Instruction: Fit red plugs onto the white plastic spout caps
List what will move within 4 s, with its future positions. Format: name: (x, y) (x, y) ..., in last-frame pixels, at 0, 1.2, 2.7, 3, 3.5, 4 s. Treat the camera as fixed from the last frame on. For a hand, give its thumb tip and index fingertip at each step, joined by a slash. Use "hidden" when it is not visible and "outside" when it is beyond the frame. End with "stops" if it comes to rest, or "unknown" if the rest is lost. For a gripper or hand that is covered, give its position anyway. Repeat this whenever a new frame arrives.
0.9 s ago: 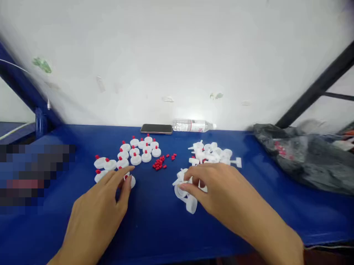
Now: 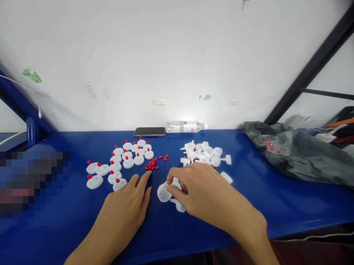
white plastic spout cap: (164, 192) (144, 197) (145, 188) (144, 193) (147, 192) (142, 191)
small red plug: hidden (139, 186) (135, 189) (134, 194) (137, 195) hidden
left hand: (146, 187)/(150, 172) (135, 183)/(141, 180) (132, 190)/(141, 193) (130, 194)/(134, 212) (132, 198)/(140, 200) (136, 191)/(139, 188)
right hand: (171, 185)/(174, 191) (153, 193)/(147, 192) (143, 196)/(134, 187) (142, 204)/(135, 191) (144, 204)/(138, 188) (165, 175)/(162, 172)

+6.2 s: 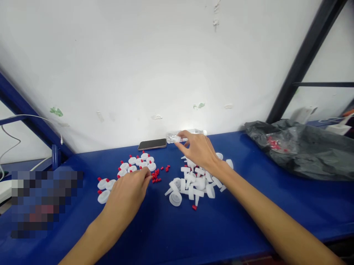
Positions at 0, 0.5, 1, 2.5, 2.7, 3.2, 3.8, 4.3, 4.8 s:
white plastic spout cap: (176, 138) (171, 148) (172, 146) (157, 164) (159, 162) (153, 164) (150, 165) (142, 181) (139, 177)
left hand: (147, 175)/(148, 181) (168, 136)/(169, 139) (163, 136)/(165, 135) (152, 164)/(155, 163) (153, 162)/(155, 161) (145, 164)/(142, 176) (143, 163)/(139, 175) (141, 173)/(131, 181) (142, 172)/(138, 175)
right hand: (178, 142)/(178, 136) (173, 150)/(172, 145) (173, 148)/(172, 142) (157, 168)/(157, 159) (158, 167)/(156, 158) (156, 169)/(147, 159) (150, 169)/(144, 158) (163, 170)/(165, 174) (173, 180)/(165, 183)

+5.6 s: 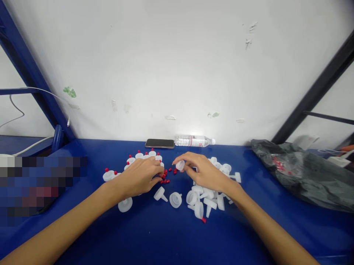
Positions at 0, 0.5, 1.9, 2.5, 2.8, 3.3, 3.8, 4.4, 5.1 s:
white plastic spout cap: (180, 166) (178, 164) (174, 164) (166, 164) (160, 174) (155, 173) stops
white plastic spout cap: (175, 199) (175, 199) (175, 199) (175, 199) (175, 199) (175, 199) (175, 199) (180, 197) (178, 170)
small red plug: hidden (163, 175) (166, 163) (162, 163) (161, 162) hidden hidden hidden hidden
left hand: (159, 177)/(159, 178) (160, 175)/(163, 177) (161, 163)/(162, 172) (163, 160)/(162, 164) (160, 165)/(154, 173) (155, 164)/(148, 173) (155, 165)/(153, 168) (154, 167)/(155, 171) (158, 173)/(160, 176)
right hand: (186, 167)/(173, 164) (178, 170)/(173, 161) (171, 171)/(169, 159) (176, 162)/(172, 154) (178, 161)/(173, 156) (177, 162)/(172, 156) (175, 169)/(173, 174) (176, 190)/(173, 193) (174, 178)/(172, 171)

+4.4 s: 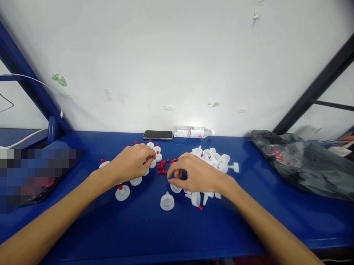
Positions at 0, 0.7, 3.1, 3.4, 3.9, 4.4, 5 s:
white plastic spout cap: (176, 187) (175, 160) (168, 158) (170, 152) (182, 149) (182, 157) (179, 158)
small red plug: hidden hidden (161, 157) (162, 151) (176, 146) (176, 154) (179, 152)
left hand: (151, 158)/(152, 162) (155, 164)/(157, 167) (153, 156)/(157, 166) (164, 153)/(164, 158) (156, 161)/(157, 163) (153, 168)/(154, 171) (154, 168)/(153, 172)
right hand: (172, 180)/(170, 183) (171, 168)/(169, 161) (164, 166)/(171, 158) (166, 159)/(168, 150) (181, 150)/(179, 148) (180, 159)/(182, 155) (168, 183)/(170, 180)

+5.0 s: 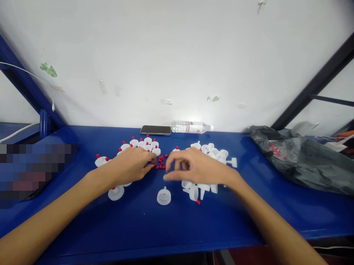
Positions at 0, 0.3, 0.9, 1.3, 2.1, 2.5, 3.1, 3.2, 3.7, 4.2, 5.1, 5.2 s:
white plastic spout cap: (164, 197) (163, 196) (172, 161) (169, 160) (171, 155) (172, 149) (169, 152) (169, 152) (167, 153) (154, 163) hidden hidden
left hand: (151, 163)/(151, 167) (155, 164)/(152, 166) (155, 157)/(155, 157) (158, 147)/(158, 149) (166, 148)/(163, 150) (164, 147)/(164, 153) (162, 145)/(151, 162) (162, 145)/(150, 162) (162, 146)/(153, 162) (150, 157)/(142, 164) (159, 163)/(162, 164) (159, 162)/(163, 163)
right hand: (165, 178)/(168, 175) (160, 211)/(165, 196) (170, 165)/(167, 163) (170, 165)/(165, 166) (167, 163)/(163, 153) (171, 156)/(166, 142) (169, 157)/(163, 147) (168, 157)/(162, 148) (164, 159)/(162, 148) (176, 150)/(172, 150) (180, 179)/(176, 175) (184, 184)/(177, 178)

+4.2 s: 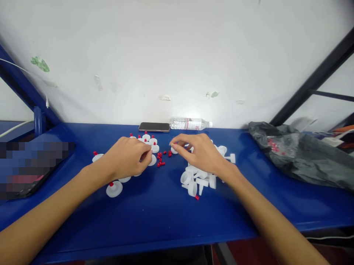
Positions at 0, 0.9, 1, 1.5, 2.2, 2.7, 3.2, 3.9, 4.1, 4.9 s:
white plastic spout cap: (186, 177) (186, 177) (186, 177) (187, 177) (176, 158) (174, 153) (174, 154) (172, 148) stops
left hand: (148, 154)/(139, 161) (158, 160)/(160, 161) (157, 159)/(161, 159) (156, 158)/(161, 160) (155, 158)/(157, 159) (152, 155)/(156, 161) (155, 159)/(158, 162) (160, 149)/(164, 150) (163, 146)/(163, 146) (164, 147)/(164, 148)
right hand: (174, 146)/(170, 147) (178, 175)/(174, 172) (182, 180)/(175, 175) (187, 184)/(174, 175) (176, 167)/(170, 157) (173, 158)/(170, 151) (171, 160)/(171, 154) (172, 150)/(168, 143) (171, 153)/(170, 141) (169, 154)/(167, 144)

